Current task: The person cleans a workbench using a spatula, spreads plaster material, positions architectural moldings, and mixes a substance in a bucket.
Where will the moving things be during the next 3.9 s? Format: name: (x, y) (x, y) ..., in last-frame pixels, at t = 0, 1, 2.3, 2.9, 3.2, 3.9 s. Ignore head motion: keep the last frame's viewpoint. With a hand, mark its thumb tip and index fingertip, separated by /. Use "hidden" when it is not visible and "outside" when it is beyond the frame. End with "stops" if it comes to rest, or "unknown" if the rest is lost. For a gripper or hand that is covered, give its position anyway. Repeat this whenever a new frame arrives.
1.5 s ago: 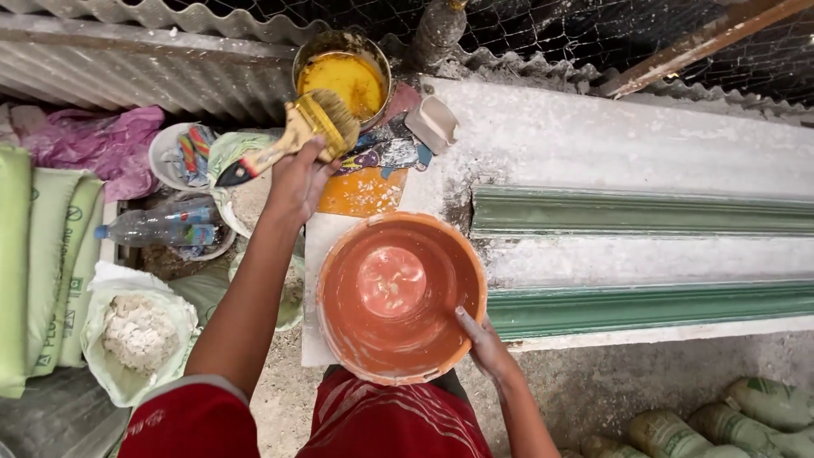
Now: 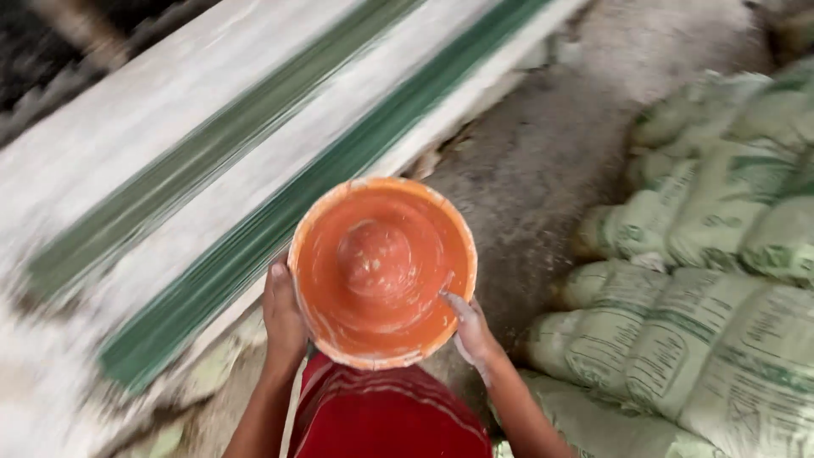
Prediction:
orange plastic bucket: (382, 272) (557, 187) (609, 11) outside outside outside
left hand: (276, 264)/(310, 254) (487, 146)/(484, 164) outside/(537, 10) outside outside outside
right hand: (446, 293)/(435, 284) (582, 242)/(572, 235) (649, 31)/(643, 34) outside outside outside

